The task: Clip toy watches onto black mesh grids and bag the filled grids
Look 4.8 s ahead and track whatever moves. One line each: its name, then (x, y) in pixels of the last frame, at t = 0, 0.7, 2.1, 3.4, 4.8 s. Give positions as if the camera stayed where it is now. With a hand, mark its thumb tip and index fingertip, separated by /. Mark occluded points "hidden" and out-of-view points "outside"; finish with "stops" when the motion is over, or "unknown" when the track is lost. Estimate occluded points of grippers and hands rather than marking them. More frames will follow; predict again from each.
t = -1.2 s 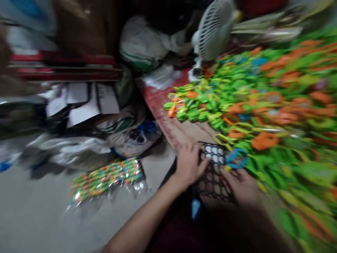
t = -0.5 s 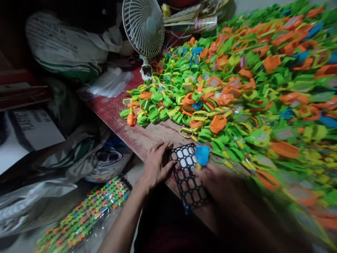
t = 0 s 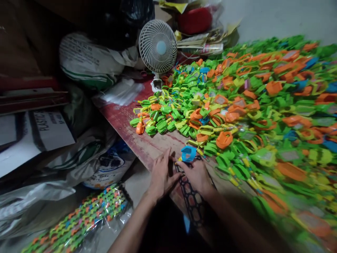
black mesh grid: (192, 193) (197, 196) (195, 197) (198, 200) (201, 198)
blue toy watch: (188, 154) (180, 155) (179, 160) (176, 166) (171, 165)
yellow toy watch: hidden (195, 146) (189, 158) (186, 163) (180, 162)
orange toy watch: (224, 140) (224, 140) (224, 140) (207, 155) (186, 160)
left hand: (180, 171)/(172, 146) (176, 167)/(181, 156) (180, 165)/(183, 168) (180, 167)/(180, 175) (185, 168)/(179, 170)
right hand: (179, 160)/(180, 165) (186, 163)/(181, 160) (190, 163)/(186, 164) (197, 160)/(195, 158) (230, 172)/(219, 163)

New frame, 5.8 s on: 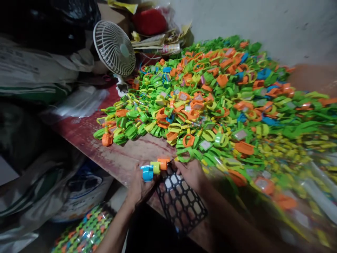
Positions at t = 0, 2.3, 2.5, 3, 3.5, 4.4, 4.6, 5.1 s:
black mesh grid: (179, 199) (183, 197) (180, 198) (180, 198) (179, 188) (191, 198) (191, 199) (185, 200)
blue toy watch: (147, 173) hidden hidden hidden hidden (163, 171) (163, 171) (162, 166)
yellow toy watch: (155, 167) hidden hidden hidden hidden (169, 165) (168, 166) (171, 163)
orange toy watch: (163, 164) hidden hidden hidden hidden (175, 161) (175, 161) (178, 159)
green toy watch: (183, 157) (176, 156) (174, 157) (175, 157) (174, 157) (184, 157) (185, 156) (187, 155)
green toy watch: hidden (187, 154) (185, 156) (188, 159) (180, 159) (190, 153) stops
green toy watch: hidden hidden hidden hidden hidden (209, 140) (216, 160) (199, 179)
left hand: (158, 171)/(157, 173) (176, 162)/(181, 154) (177, 162)/(180, 154) (177, 162)/(179, 155) (175, 162)/(180, 147) (161, 175)/(165, 175) (164, 176)/(166, 174) (162, 174)/(167, 175)
right hand: (173, 162)/(172, 168) (180, 157)/(177, 159) (181, 161)/(177, 162) (184, 163)/(180, 161) (185, 167)/(176, 162) (214, 136)/(205, 129) (208, 164)/(206, 165) (188, 184)/(183, 187)

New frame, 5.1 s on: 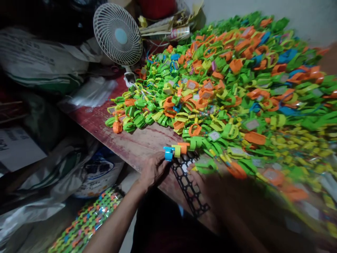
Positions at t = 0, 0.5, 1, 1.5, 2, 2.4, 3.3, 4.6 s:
black mesh grid: (190, 184) (193, 187) (198, 183) (204, 180) (201, 179) (204, 179) (201, 185) (200, 191)
blue toy watch: (168, 153) (169, 154) (170, 155) (171, 154) (171, 161) (171, 162) (172, 161) hidden
green toy watch: (204, 167) (195, 169) (181, 168) (176, 164) (176, 163) (175, 163) (176, 162) hidden
yellow toy watch: hidden hidden hidden hidden hidden hidden (193, 122) (182, 160)
left hand: (169, 160)/(173, 162) (170, 161)/(173, 161) (167, 162)/(172, 160) (184, 166)/(181, 139) (179, 161)/(185, 144) (179, 160)/(185, 144) (181, 158)/(184, 144) (191, 159)/(190, 140)
right hand: (193, 171)/(188, 173) (182, 170)/(178, 175) (178, 168)/(174, 171) (177, 172)/(169, 173) (203, 121)/(195, 123) (214, 129)/(209, 131) (208, 123)/(201, 121) (186, 169)/(177, 166)

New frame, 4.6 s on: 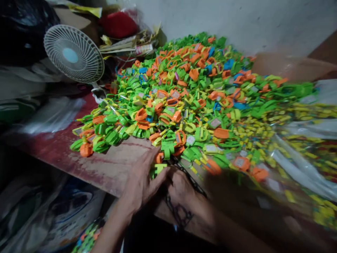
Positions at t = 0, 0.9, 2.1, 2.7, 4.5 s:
black mesh grid: (180, 197) (180, 187) (184, 193) (188, 186) (185, 195)
green toy watch: (166, 153) (166, 149) (172, 148) (169, 149) hidden
yellow toy watch: (160, 169) (152, 162) hidden hidden hidden
green toy watch: (201, 135) (198, 144) (173, 159) hidden hidden
green toy watch: hidden hidden hidden (203, 159) (175, 159)
left hand: (166, 166)/(162, 147) (164, 162)/(159, 139) (174, 160)/(170, 138) (174, 154)/(168, 139) (182, 159)/(171, 138)
right hand: (167, 177)/(157, 176) (195, 159)/(196, 162) (177, 171)/(167, 170) (205, 174)/(205, 180) (184, 165)/(174, 159)

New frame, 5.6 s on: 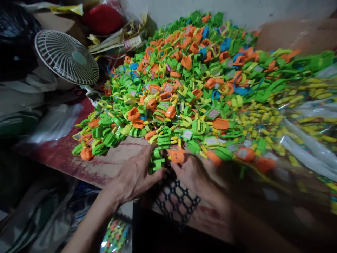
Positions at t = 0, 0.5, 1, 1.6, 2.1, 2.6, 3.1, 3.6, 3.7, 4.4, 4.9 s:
black mesh grid: (176, 193) (168, 195) (168, 194) (161, 199) (160, 200) (162, 203) (170, 190) (176, 192) (177, 192) (184, 184) (181, 183)
blue toy watch: hidden hidden hidden (126, 185) (126, 185) (123, 186) (135, 184) (143, 173) (145, 171) (152, 167) (150, 170)
yellow toy watch: hidden hidden hidden (132, 175) (133, 178) (130, 178) (141, 175) (149, 165) (150, 163) (155, 160) (156, 163)
orange toy watch: hidden hidden hidden (139, 168) (140, 171) (138, 171) (147, 169) (155, 159) (156, 158) (160, 154) (161, 157)
green toy watch: (157, 153) (156, 154) (152, 156) (147, 160) (148, 162) (146, 162) (155, 161) (162, 152) (163, 149) (167, 148) (167, 148)
green toy watch: hidden hidden hidden (154, 155) (153, 156) (152, 156) (161, 156) (167, 148) (168, 145) (172, 144) (171, 145)
green toy watch: hidden hidden hidden (134, 190) (134, 190) (132, 193) (145, 191) (152, 180) (153, 177) (160, 173) (158, 178)
yellow toy watch: hidden hidden hidden (143, 182) (144, 181) (141, 184) (152, 183) (160, 172) (161, 170) (167, 166) (167, 169)
green toy watch: hidden hidden hidden (150, 174) (151, 173) (149, 176) (159, 175) (167, 166) (167, 163) (172, 160) (172, 163)
green toy watch: (157, 164) (158, 168) (157, 168) (157, 167) (157, 167) (156, 168) (165, 168) (173, 159) (173, 157) (178, 154) (178, 156)
orange toy watch: (177, 156) (169, 161) (168, 158) (161, 162) (158, 161) (160, 161) (170, 161) (176, 155) (177, 154) (181, 151) (181, 152)
orange toy watch: hidden hidden hidden hidden hidden (162, 113) (166, 114) (196, 122) (194, 157) (178, 193) (161, 193)
left hand: (161, 168)/(159, 148) (164, 171)/(159, 148) (169, 166)/(164, 154) (143, 148)/(153, 141) (151, 152)/(160, 145) (143, 146)/(151, 136) (143, 197)/(139, 186) (150, 186)/(149, 183) (152, 185)/(152, 184) (165, 190)/(158, 178) (162, 190)/(158, 179)
right hand: (172, 162)/(167, 162) (171, 169)/(164, 169) (167, 166)/(160, 162) (173, 167)/(169, 154) (168, 163)/(157, 153) (178, 160)/(162, 146) (179, 109)/(169, 107) (190, 140)/(197, 141) (188, 170)/(195, 179) (169, 191)/(169, 184) (166, 191)/(164, 191)

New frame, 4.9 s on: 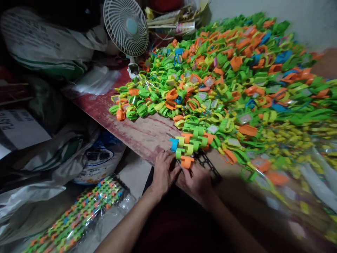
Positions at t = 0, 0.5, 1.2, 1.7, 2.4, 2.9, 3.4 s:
black mesh grid: (200, 163) (191, 166) (188, 168) (182, 166) (187, 165) (186, 169) (193, 162)
blue toy watch: (174, 145) (162, 139) (156, 142) (147, 143) (159, 138) (160, 141) (166, 134)
yellow toy watch: (181, 141) (169, 135) (162, 138) (153, 139) (166, 134) (166, 136) hidden
orange toy watch: (187, 138) (175, 133) (169, 136) (160, 136) (172, 131) (173, 133) (179, 128)
green toy watch: (195, 132) (183, 129) (178, 132) (168, 132) (180, 127) (181, 128) (186, 124)
green toy watch: (201, 131) (189, 127) (184, 131) (174, 130) (185, 124) (187, 126) (191, 122)
green toy watch: (179, 153) (166, 146) (158, 150) (151, 151) (164, 146) (165, 148) hidden
yellow toy watch: (189, 149) (175, 144) (169, 147) (160, 148) (174, 142) (175, 144) hidden
green toy watch: (196, 145) (182, 141) (176, 144) (167, 144) (180, 139) (181, 140) (186, 135)
green toy watch: (204, 141) (189, 138) (184, 141) (175, 140) (188, 135) (188, 136) (193, 131)
orange toy watch: (210, 138) (196, 134) (191, 139) (182, 137) (193, 131) (194, 133) (198, 128)
orange toy watch: (186, 162) (174, 155) (167, 159) (160, 160) (173, 154) (174, 156) (183, 147)
green toy watch: hidden hidden hidden (206, 113) (208, 156) (189, 154) (187, 151)
left hand: (181, 163)/(179, 154) (175, 159)/(171, 153) (169, 162)/(165, 153) (163, 162)/(159, 155) (174, 158)/(167, 151) (173, 158)/(168, 151) (191, 156)/(187, 134)
right hand: (186, 164)/(182, 164) (217, 157)/(210, 153) (240, 137)/(234, 137) (204, 117)/(201, 121) (200, 157)/(197, 159) (188, 154)/(181, 155) (184, 156)/(177, 154)

